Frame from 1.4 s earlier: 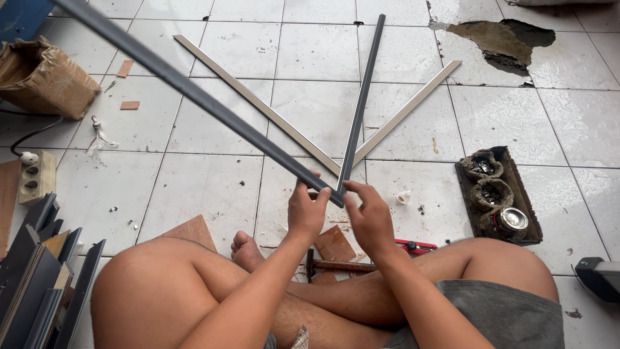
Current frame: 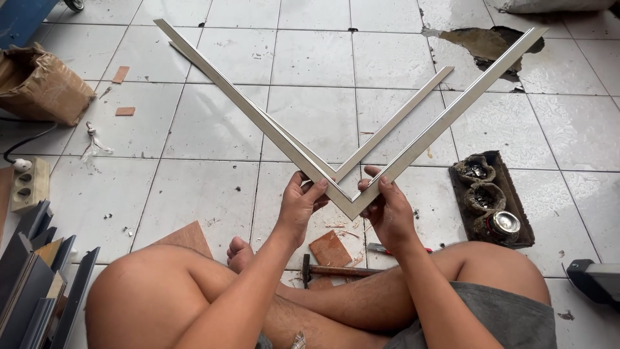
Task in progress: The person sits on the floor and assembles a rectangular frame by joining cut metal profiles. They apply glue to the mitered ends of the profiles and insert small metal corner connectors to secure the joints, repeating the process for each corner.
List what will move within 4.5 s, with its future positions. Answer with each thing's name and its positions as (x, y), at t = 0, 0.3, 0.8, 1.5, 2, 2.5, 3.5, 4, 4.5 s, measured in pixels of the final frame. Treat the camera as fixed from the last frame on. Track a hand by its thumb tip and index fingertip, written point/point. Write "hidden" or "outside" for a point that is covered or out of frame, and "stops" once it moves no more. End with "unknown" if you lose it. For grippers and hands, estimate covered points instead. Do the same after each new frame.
L-shaped beige metal frame half: (303, 164) (305, 164) (304, 139) (302, 129) (326, 137) (379, 118) (339, 129) (317, 164) (338, 141)
L-shaped beige metal frame half: (306, 149) (306, 149) (306, 149) (306, 149) (306, 149) (306, 149) (227, 138) (200, 143) (200, 143)
left hand: (327, 181)/(319, 177) (330, 181)/(321, 177) (332, 153)/(321, 152) (332, 143)/(319, 140) (338, 143)/(327, 137) (387, 147)/(385, 134) (264, 171)/(271, 160) (215, 149)/(215, 145) (317, 188)/(316, 150)
right hand: (386, 177)/(369, 168) (386, 175)/(369, 166) (394, 151)/(375, 144) (393, 137)/(374, 130) (422, 143)/(386, 140) (423, 152)/(416, 135) (385, 162)/(379, 142) (375, 168)/(358, 153) (350, 180)/(321, 188)

